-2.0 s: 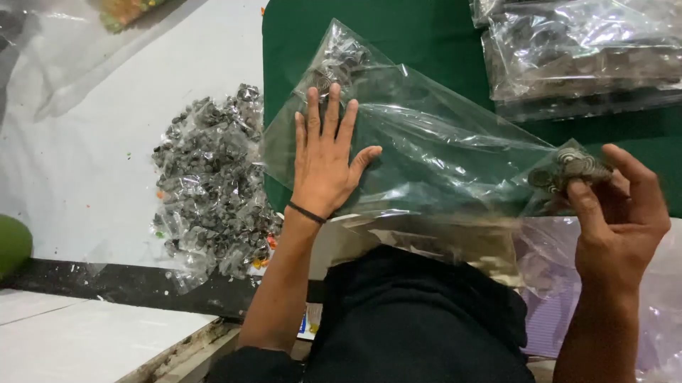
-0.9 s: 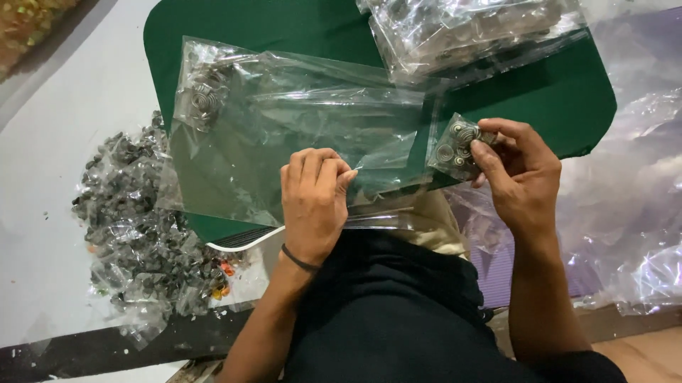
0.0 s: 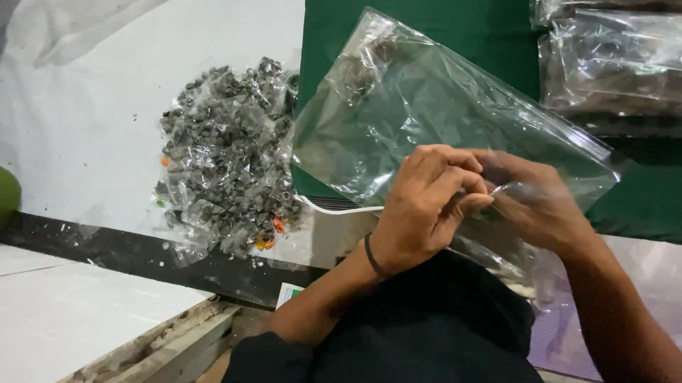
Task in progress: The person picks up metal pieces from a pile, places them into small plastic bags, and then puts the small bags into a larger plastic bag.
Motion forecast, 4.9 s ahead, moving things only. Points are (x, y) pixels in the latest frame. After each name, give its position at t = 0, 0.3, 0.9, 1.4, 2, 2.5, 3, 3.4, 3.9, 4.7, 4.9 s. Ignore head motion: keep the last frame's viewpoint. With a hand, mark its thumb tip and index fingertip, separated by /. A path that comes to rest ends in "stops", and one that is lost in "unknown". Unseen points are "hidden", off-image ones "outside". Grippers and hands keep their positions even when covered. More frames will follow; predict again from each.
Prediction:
small packet of metal pieces: (476, 199) (395, 162) (386, 150) (379, 145) (359, 150) (362, 127) (358, 125) (353, 123) (345, 114) (347, 103) (345, 104)
left hand: (486, 200)/(483, 192) (489, 202)/(483, 198) (485, 208)/(480, 199) (490, 211)/(487, 200) (488, 210)/(482, 203) (471, 197)/(464, 178) (354, 145)/(310, 98) (356, 151)/(318, 102) (356, 152)/(325, 101) (367, 143)/(334, 81) (367, 141)/(344, 82)
right hand: (468, 197)/(457, 168) (443, 224)/(410, 148) (407, 157)/(406, 133) (407, 145)/(396, 127) (383, 141)/(375, 129) (393, 142)/(377, 110) (378, 134)/(393, 119) (382, 153)/(365, 139) (389, 138)/(360, 121) (384, 140)/(352, 100) (382, 141)/(350, 108)

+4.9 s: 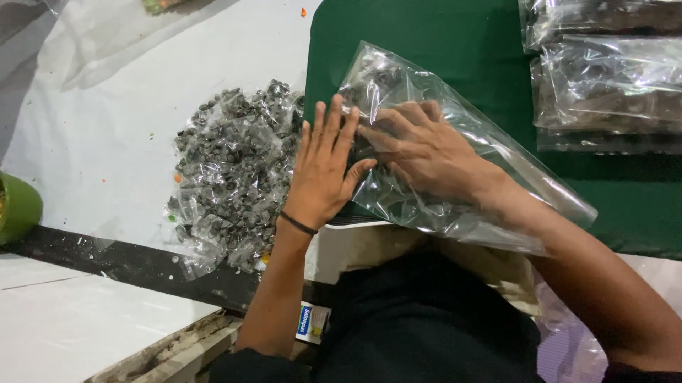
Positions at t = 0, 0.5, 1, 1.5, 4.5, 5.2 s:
small packet of metal pieces: hidden hidden hidden hidden (241, 164) (503, 199)
left hand: (375, 162)/(354, 108) (375, 164)/(360, 112) (388, 133)/(374, 87) (387, 132)/(374, 79) (268, 168)/(255, 157) (508, 242)/(483, 172)
right hand: (389, 163)/(359, 132) (393, 139)/(392, 87) (393, 134)/(393, 87) (409, 155)/(401, 103) (488, 258)/(533, 206) (502, 242)/(518, 168)

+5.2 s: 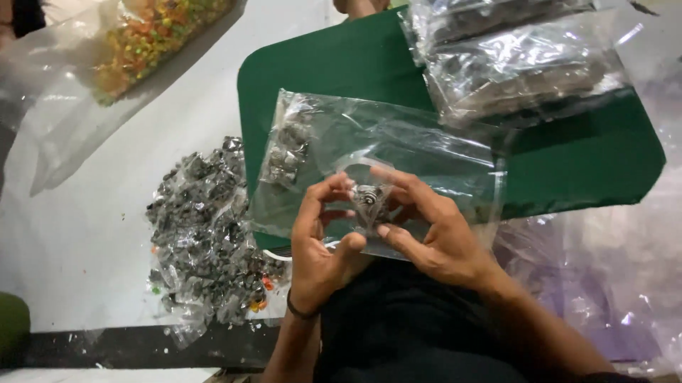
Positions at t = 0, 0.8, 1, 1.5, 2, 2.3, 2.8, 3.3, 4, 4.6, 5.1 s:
small packet of metal pieces: (368, 202) (375, 211) (371, 223) (370, 216) (369, 214) (366, 207) (367, 214) (369, 211) (374, 206) (374, 186) (371, 208)
left hand: (370, 239)/(350, 183) (368, 204)/(370, 205) (354, 197)/(366, 204) (387, 221)/(371, 194) (372, 206)/(374, 200) (357, 201)/(374, 196) (351, 196)/(365, 193) (362, 194)/(364, 187) (355, 201)/(354, 170) (348, 200)/(339, 185) (364, 211)/(371, 193)
right hand: (385, 237)/(372, 173) (390, 215)/(384, 180) (387, 200)/(385, 200) (390, 188)/(387, 192) (376, 197)/(374, 185) (375, 202)/(375, 195) (379, 191)/(375, 183) (381, 195)/(375, 187) (398, 187)/(377, 196) (385, 190)/(385, 175) (394, 225)/(389, 217)

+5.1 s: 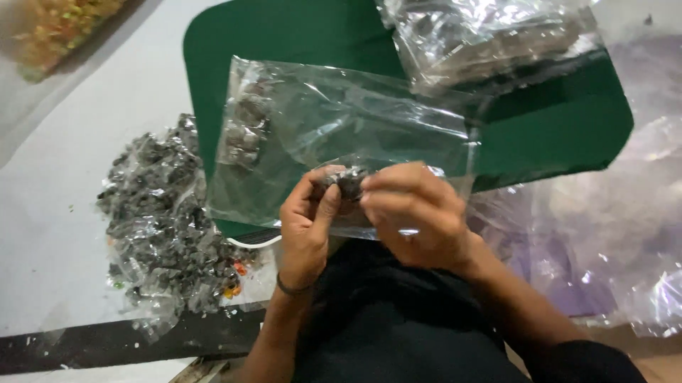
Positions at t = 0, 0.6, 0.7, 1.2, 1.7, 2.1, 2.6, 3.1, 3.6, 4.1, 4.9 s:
large clear plastic bag: (343, 147) (343, 147) (344, 150) (343, 149) (340, 156) (310, 161) (314, 146) (327, 160) (305, 173) (308, 174) (343, 184)
small packet of metal pieces: (345, 184) (477, 159) (482, 165) (475, 167) (430, 183) (423, 186) (438, 155) (396, 181) (363, 180) (299, 199) (249, 199)
left hand: (338, 187)/(346, 167) (443, 208)/(416, 163) (439, 203)/(417, 167) (417, 191)/(414, 186) (418, 203)/(415, 193) (378, 191)/(371, 182) (379, 195)/(371, 186) (390, 213)/(382, 203) (380, 219)/(372, 208) (382, 227)/(375, 219) (409, 247)/(406, 231)
right hand: (370, 200)/(364, 193) (471, 160)/(489, 131) (487, 168)/(502, 147) (479, 173)/(490, 155) (448, 198)/(440, 168) (441, 200)/(438, 171) (445, 166)/(451, 144) (410, 193)/(395, 166) (374, 210)/(360, 168) (342, 215)/(314, 188) (302, 197)/(258, 187)

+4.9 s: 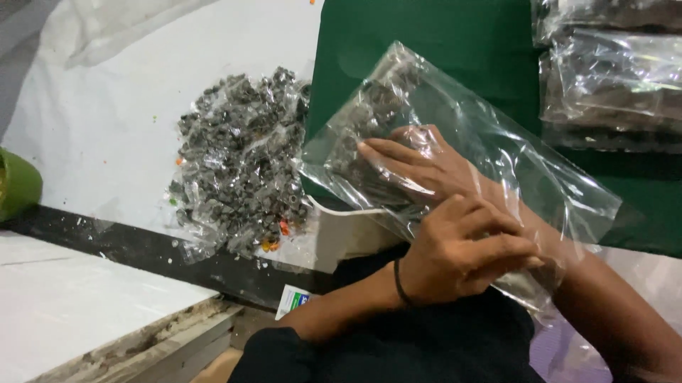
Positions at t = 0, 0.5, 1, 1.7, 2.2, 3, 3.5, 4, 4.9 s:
large clear plastic bag: (458, 176) (464, 173) (468, 165) (471, 171) (471, 176) (461, 169) (461, 169) (459, 169) (469, 143)
small packet of metal pieces: (350, 157) (347, 146) (363, 140) (363, 140) (359, 138) (353, 144) (353, 144) (351, 142) (370, 123)
left hand: (528, 262)/(535, 245) (531, 273)/(534, 246) (388, 169)/(353, 115) (384, 172)/(353, 117) (366, 156)/(354, 116) (363, 152)/(345, 117) (372, 159)/(337, 117) (363, 153)/(344, 118) (356, 151)/(348, 131)
right hand: (396, 174)/(366, 149) (372, 173)/(359, 129) (409, 189)/(398, 139) (411, 139)/(413, 83) (420, 155)/(418, 99) (406, 148)/(406, 92) (408, 147)/(406, 95) (407, 145)/(402, 100) (423, 120)/(428, 89)

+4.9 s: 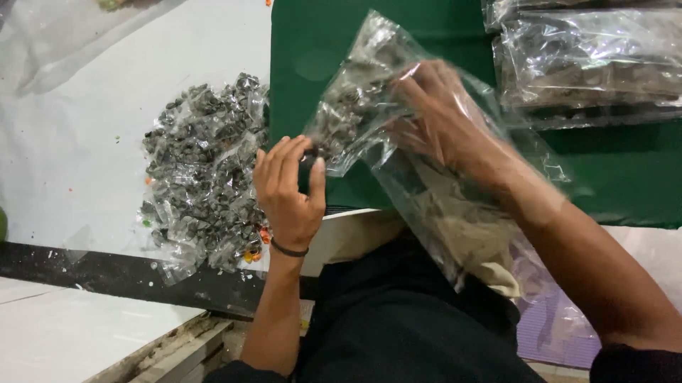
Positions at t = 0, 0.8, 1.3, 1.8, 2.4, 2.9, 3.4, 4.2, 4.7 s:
large clear plastic bag: (432, 144) (436, 160) (435, 169) (433, 169) (430, 171) (430, 165) (422, 158) (435, 157) (439, 156)
small packet of metal pieces: (332, 133) (338, 135) (364, 117) (365, 115) (371, 115) (383, 126) (462, 176) (528, 191) (550, 184)
left hand: (321, 162)/(311, 143) (322, 154)/(316, 134) (363, 134)/(356, 87) (360, 133)/(354, 89) (362, 132)/(353, 91) (361, 131)/(353, 92) (352, 134)/(343, 95) (360, 145)/(337, 100) (357, 148)/(331, 104)
right hand: (385, 125)/(387, 94) (380, 160)/(359, 128) (379, 160)/(373, 114) (380, 159)/(375, 112) (402, 159)/(384, 126) (411, 166)/(396, 125) (482, 217)/(472, 202) (543, 206)/(556, 180) (580, 208)/(584, 195)

